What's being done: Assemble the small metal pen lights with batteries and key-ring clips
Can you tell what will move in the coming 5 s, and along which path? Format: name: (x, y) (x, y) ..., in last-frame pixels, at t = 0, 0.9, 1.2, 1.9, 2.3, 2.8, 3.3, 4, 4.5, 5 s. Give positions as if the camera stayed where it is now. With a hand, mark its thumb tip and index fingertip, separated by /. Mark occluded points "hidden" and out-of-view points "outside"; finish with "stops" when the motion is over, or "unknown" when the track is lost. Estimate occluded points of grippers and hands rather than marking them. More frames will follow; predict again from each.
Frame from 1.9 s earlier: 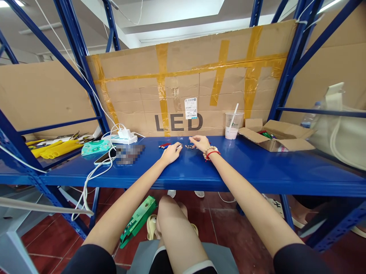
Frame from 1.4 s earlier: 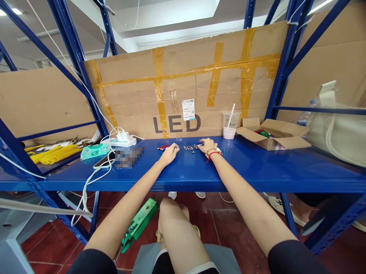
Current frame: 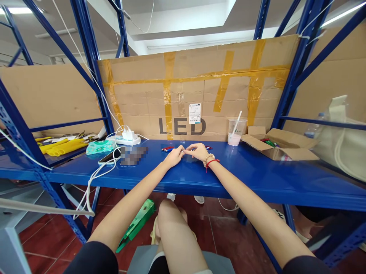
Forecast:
right hand: (183, 152)/(185, 152) (184, 152)/(184, 152) (183, 152)/(183, 152) (199, 146)/(196, 144) (195, 152)/(194, 150) (190, 153)/(190, 153) (188, 156)/(189, 155) (185, 147)/(185, 147) (181, 152)/(183, 152) (201, 139)/(200, 140)

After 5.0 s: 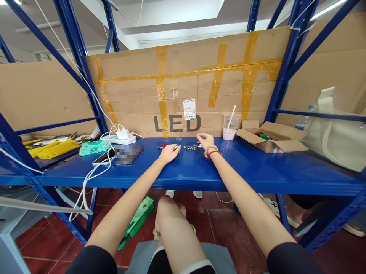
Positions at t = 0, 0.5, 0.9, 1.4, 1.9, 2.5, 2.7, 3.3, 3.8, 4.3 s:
left hand: (181, 146)/(178, 153) (181, 144)/(178, 153) (182, 144)/(179, 154) (182, 145)/(178, 154) (182, 145)/(179, 154) (182, 145)/(177, 151) (181, 144)/(178, 147) (181, 146)/(183, 146) stops
right hand: (196, 135)/(195, 136) (192, 145)/(192, 145) (194, 145)/(194, 144) (193, 147)/(193, 147) (195, 142)/(195, 142) (182, 139)/(183, 144) (182, 139)/(182, 142) (180, 142)/(182, 144) (181, 144)/(182, 147) (182, 147)/(183, 148)

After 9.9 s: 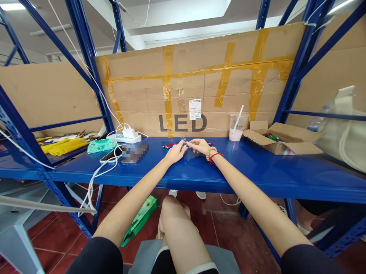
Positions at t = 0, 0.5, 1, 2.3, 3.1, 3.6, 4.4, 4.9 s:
right hand: (185, 144)/(187, 145) (187, 145)/(186, 144) (187, 146)/(186, 145) (187, 144)/(187, 143) (188, 148)/(187, 147) (188, 151)/(188, 150) (188, 149)/(189, 149) (187, 148)/(188, 148)

